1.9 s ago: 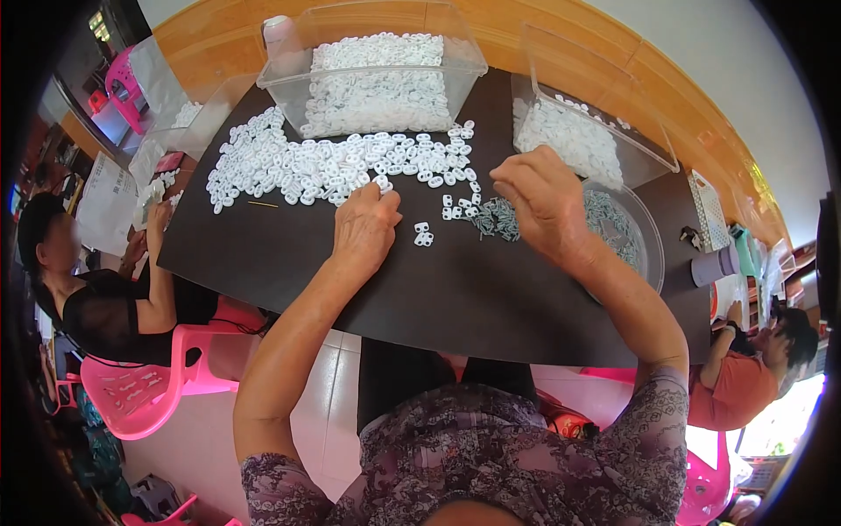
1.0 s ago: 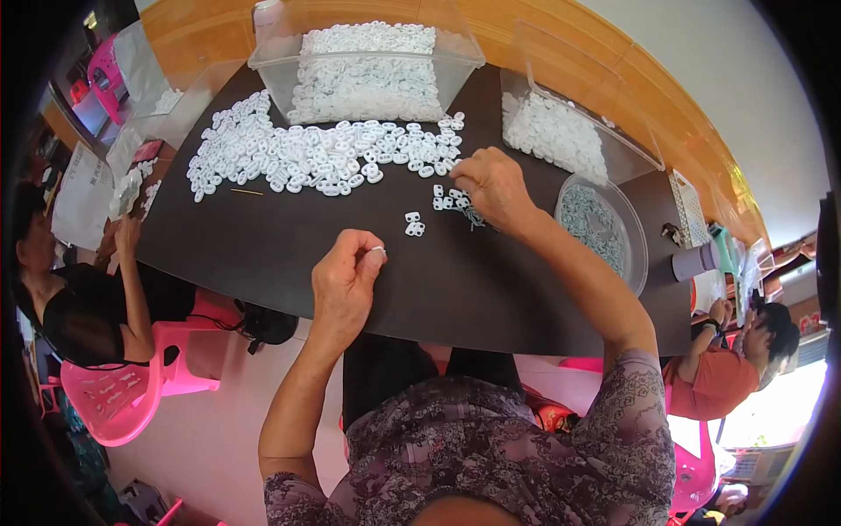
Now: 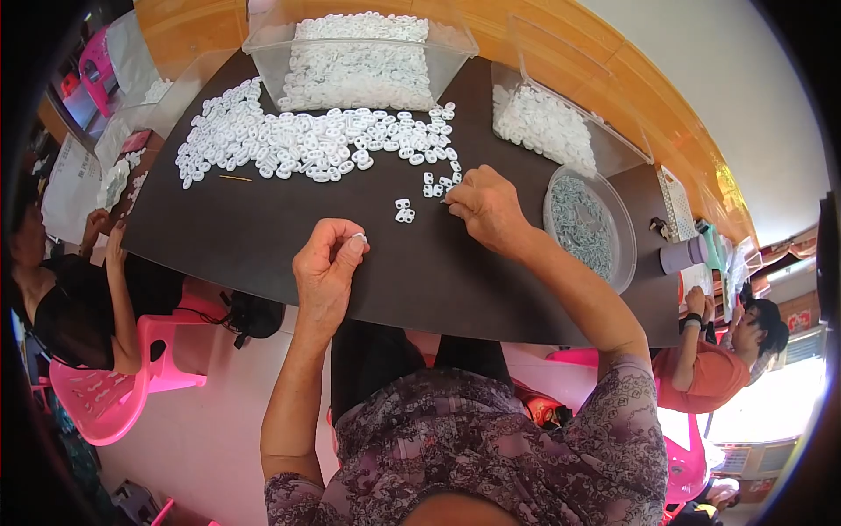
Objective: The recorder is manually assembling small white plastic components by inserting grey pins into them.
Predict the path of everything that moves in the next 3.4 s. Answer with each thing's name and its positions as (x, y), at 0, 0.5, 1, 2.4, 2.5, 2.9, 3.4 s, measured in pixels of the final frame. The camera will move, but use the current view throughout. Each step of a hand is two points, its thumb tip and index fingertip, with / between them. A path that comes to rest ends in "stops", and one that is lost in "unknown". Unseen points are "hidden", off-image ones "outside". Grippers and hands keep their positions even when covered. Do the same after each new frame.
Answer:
white oval plastic piece: (360, 238) (359, 240) (358, 239) (389, 281) (389, 282) (388, 285) (383, 280)
left hand: (361, 236)/(360, 237) (362, 238)/(360, 237) (359, 236)/(358, 237) (392, 281)/(394, 275) (393, 284)/(393, 277) (391, 289)/(390, 285) (381, 281)/(387, 271)
right hand: (456, 205)/(456, 204) (458, 205)/(460, 201) (472, 213)/(466, 212) (407, 285)/(404, 272) (405, 287)/(404, 273) (398, 287)/(398, 274) (398, 279)/(392, 270)

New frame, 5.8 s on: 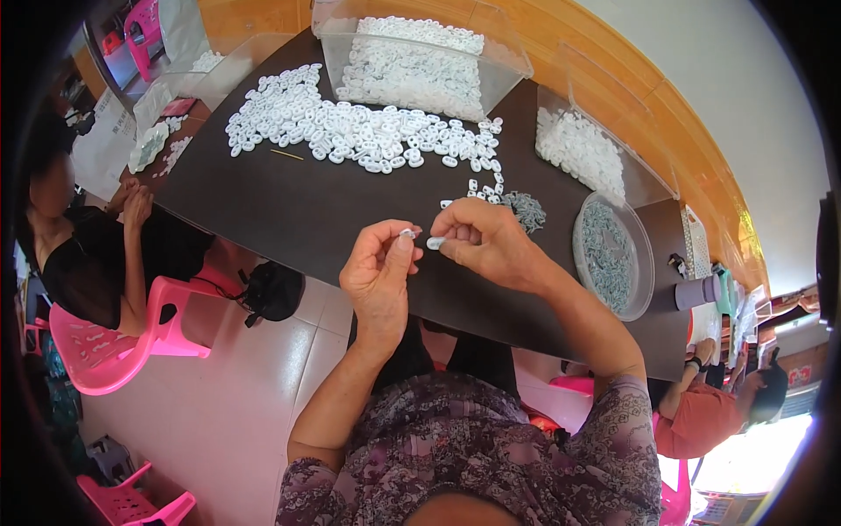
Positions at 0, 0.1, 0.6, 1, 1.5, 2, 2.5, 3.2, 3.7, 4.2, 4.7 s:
white oval plastic piece: (407, 234) (413, 242) (396, 257) (395, 259) (404, 268) (408, 272) (408, 271) (416, 272) (420, 269) (420, 274) (423, 277)
small grey pin: (417, 233) (414, 238) (404, 256) (403, 257) (415, 267) (417, 269) hidden hidden hidden hidden hidden
white oval plastic piece: (435, 243) (428, 248) (416, 259) (415, 260) (429, 254) (423, 259) (418, 263) (420, 265) (423, 271) stops
left hand: (407, 235)/(409, 229) (411, 242)/(413, 235) (397, 257)/(397, 250) (393, 259)/(394, 251) (403, 271)/(402, 256) (411, 275)/(408, 261) (414, 276)/(410, 260) (412, 273)/(410, 248) (410, 271)/(411, 251) (412, 277)/(415, 259) (413, 281)/(413, 260)
right hand: (447, 239)/(451, 230) (435, 253)/(434, 241) (424, 260)/(420, 251) (418, 263)/(417, 250) (437, 257)/(428, 241) (436, 258)/(423, 247) (430, 262)/(424, 253) (436, 263)/(424, 255) (432, 280)/(421, 253) (429, 288)/(423, 260) (426, 290)/(429, 258)

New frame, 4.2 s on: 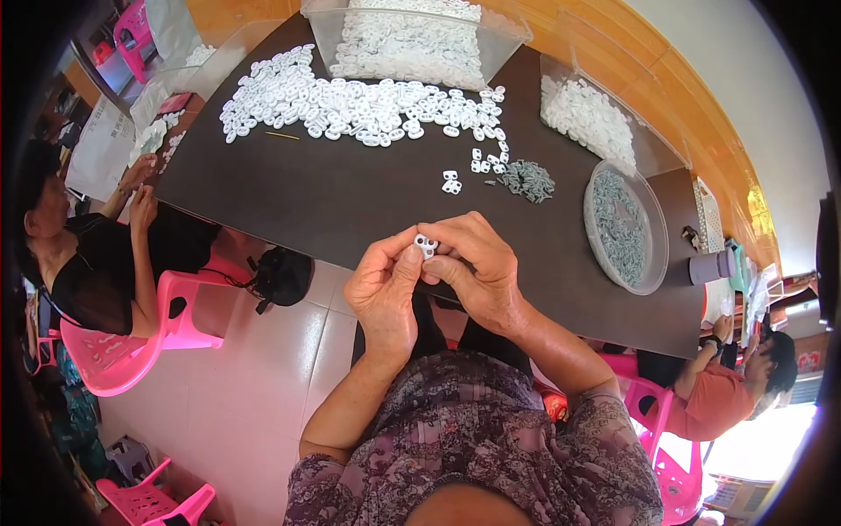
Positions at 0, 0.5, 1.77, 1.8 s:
white oval plastic piece: (424, 246) (426, 248) (421, 267) (421, 267)
white oval plastic piece: (428, 246) (429, 248) (422, 262) (422, 262)
right hand: (435, 261)/(426, 231) (431, 262)/(433, 228) (421, 278)/(428, 243) (421, 278)/(428, 243)

